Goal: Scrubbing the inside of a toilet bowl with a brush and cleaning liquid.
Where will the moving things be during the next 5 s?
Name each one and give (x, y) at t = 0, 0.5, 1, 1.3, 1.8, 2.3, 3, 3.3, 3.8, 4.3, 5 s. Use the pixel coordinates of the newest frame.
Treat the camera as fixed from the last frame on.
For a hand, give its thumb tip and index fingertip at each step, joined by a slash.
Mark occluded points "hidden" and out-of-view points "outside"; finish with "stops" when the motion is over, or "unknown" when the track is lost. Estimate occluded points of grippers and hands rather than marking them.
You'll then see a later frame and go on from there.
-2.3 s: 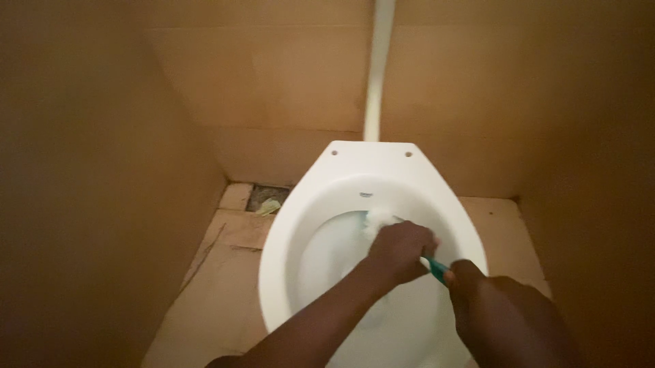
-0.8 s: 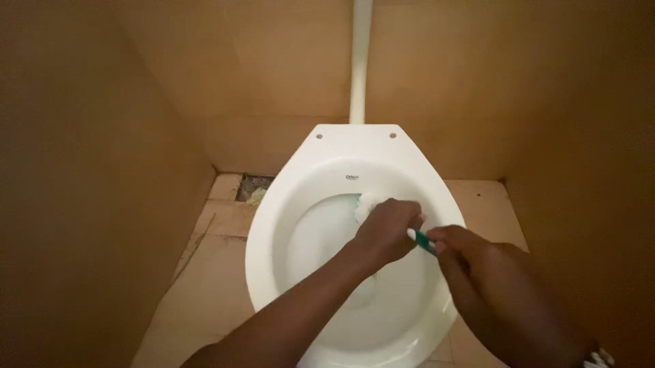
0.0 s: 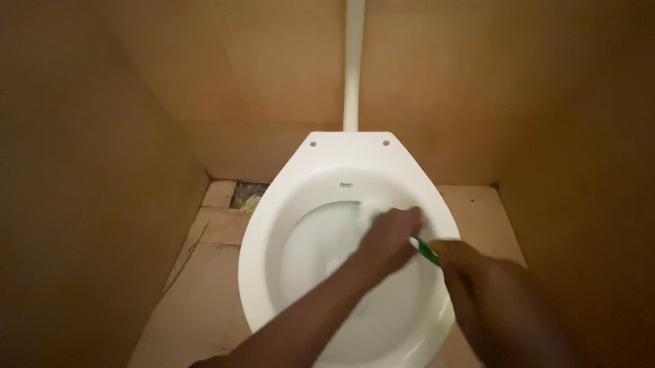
teal and white toilet brush: (412, 240) (401, 244) (391, 244) (397, 234) (378, 244) (389, 235) (412, 245) (412, 246) (391, 234) stops
left hand: (423, 234)/(412, 230) (419, 236)/(409, 236) (408, 222)/(395, 232) (406, 216)/(394, 226) (366, 251)/(365, 249) (389, 235)/(386, 231) (428, 230)/(416, 240) (429, 236)/(408, 245) (391, 239)/(385, 238) (374, 249)/(369, 251) (385, 250)/(377, 245)
right hand: (443, 265)/(431, 261) (426, 276)/(420, 263) (396, 269)/(385, 254) (431, 260)/(415, 242) (410, 277)/(409, 260) (422, 250)/(438, 273) (447, 278)/(476, 296) (442, 274)/(464, 292) (431, 254)/(437, 255) (432, 253)/(431, 253) (438, 256)/(450, 271)

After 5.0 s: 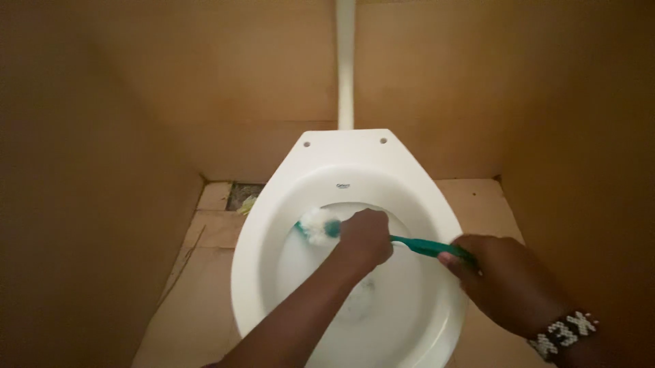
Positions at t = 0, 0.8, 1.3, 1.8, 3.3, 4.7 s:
teal and white toilet brush: (388, 238) (381, 246) (381, 242) (376, 248) (401, 242) (399, 255)
left hand: (385, 248)/(376, 244) (371, 257)/(366, 256) (377, 252)/(373, 241) (366, 257)/(359, 255) (413, 239)/(408, 238) (423, 239)/(395, 262)
right hand: (440, 255)/(453, 271) (434, 269)/(451, 279) (424, 271)/(446, 293) (424, 270)/(444, 284) (457, 265)/(444, 261) (413, 302)/(413, 301)

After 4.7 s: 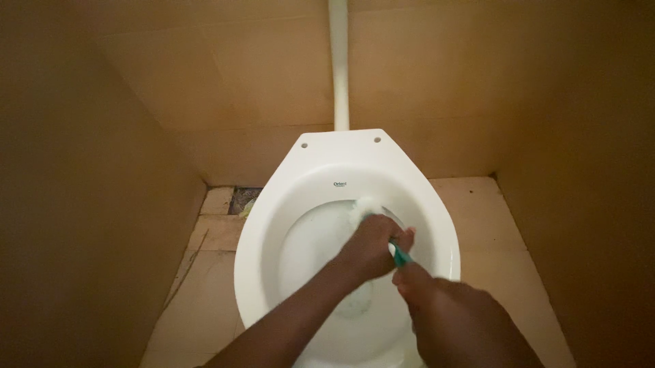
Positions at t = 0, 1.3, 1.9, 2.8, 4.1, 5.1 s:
teal and white toilet brush: (391, 246) (386, 258) (402, 279) (416, 228) (384, 229) (372, 256)
left hand: (414, 231)/(388, 254) (414, 247)/(390, 255) (419, 248)/(398, 258) (423, 227)/(417, 233) (381, 239)/(374, 242) (368, 274)/(361, 270)
right hand: (404, 289)/(405, 289) (365, 321)/(371, 295) (380, 307)/(395, 252) (466, 224)/(463, 252) (436, 230)/(423, 229) (407, 266)/(431, 264)

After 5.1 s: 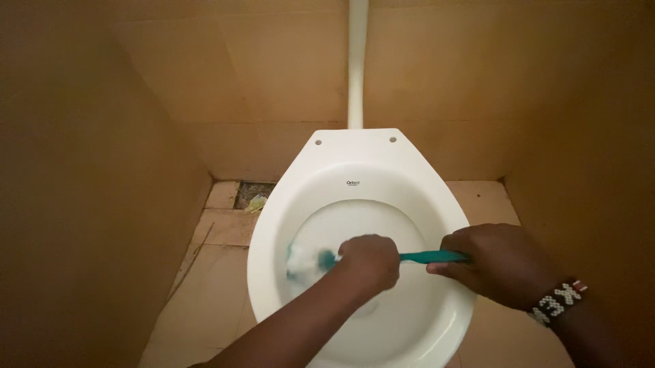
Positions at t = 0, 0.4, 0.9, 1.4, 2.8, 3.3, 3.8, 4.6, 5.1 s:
teal and white toilet brush: (390, 258) (392, 266) (402, 280) (389, 241) (432, 252) (416, 238) (407, 230) (389, 245) (397, 245)
left hand: (384, 276)/(376, 272) (387, 281)/(379, 285) (404, 298)/(392, 299) (390, 255)/(381, 246) (455, 240)/(436, 249) (438, 231)/(420, 243) (416, 235)/(407, 232) (381, 252)/(376, 248) (394, 258)/(386, 260)
right hand: (431, 270)/(454, 269) (436, 277)/(460, 272) (450, 284)/(466, 277) (417, 261)/(441, 274) (447, 287)/(439, 280) (431, 257)/(429, 275) (461, 228)/(427, 237) (454, 248)/(421, 243) (475, 207)/(453, 225)

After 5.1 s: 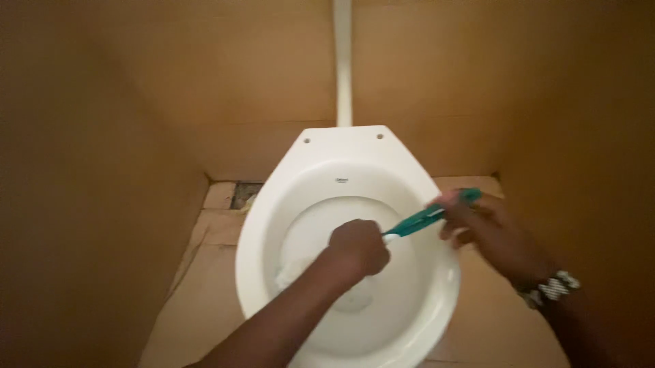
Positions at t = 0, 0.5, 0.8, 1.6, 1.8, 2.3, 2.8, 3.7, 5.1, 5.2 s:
teal and white toilet brush: (381, 238) (381, 235) (383, 239) (380, 238) (402, 263) (395, 262) (386, 264) (375, 250) stops
left hand: (379, 251)/(372, 253) (373, 245)/(369, 246) (378, 255)/(372, 257) (380, 252)/(374, 255) (400, 273)/(387, 284) (389, 269)/(381, 270) (387, 272)/(376, 278) (375, 255)/(373, 247) (374, 265)/(365, 259) (374, 266)/(364, 261)
right hand: (454, 199)/(434, 217) (446, 207)/(444, 228) (453, 198)/(454, 204) (456, 203)/(456, 217) (468, 203)/(468, 214) (468, 214)/(465, 230) (464, 215)/(460, 233) (413, 270)/(418, 280) (408, 262)/(414, 275) (416, 259)/(419, 269)

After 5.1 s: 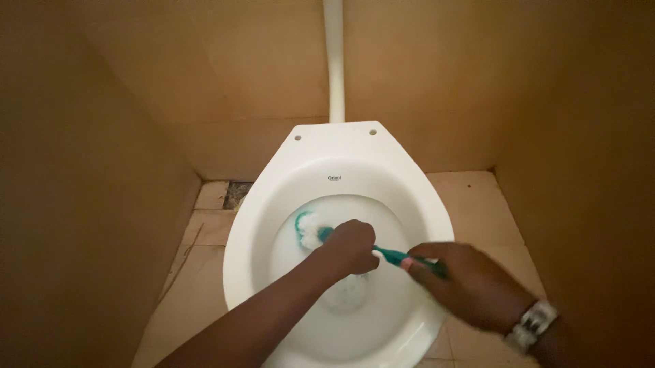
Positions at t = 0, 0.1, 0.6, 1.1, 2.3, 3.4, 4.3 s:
left hand: (371, 265)/(362, 259) (371, 266)/(361, 261) (381, 255)/(371, 250) (380, 258)/(378, 246) (363, 267)/(355, 263) (368, 261)/(362, 252) (373, 262)/(366, 262)

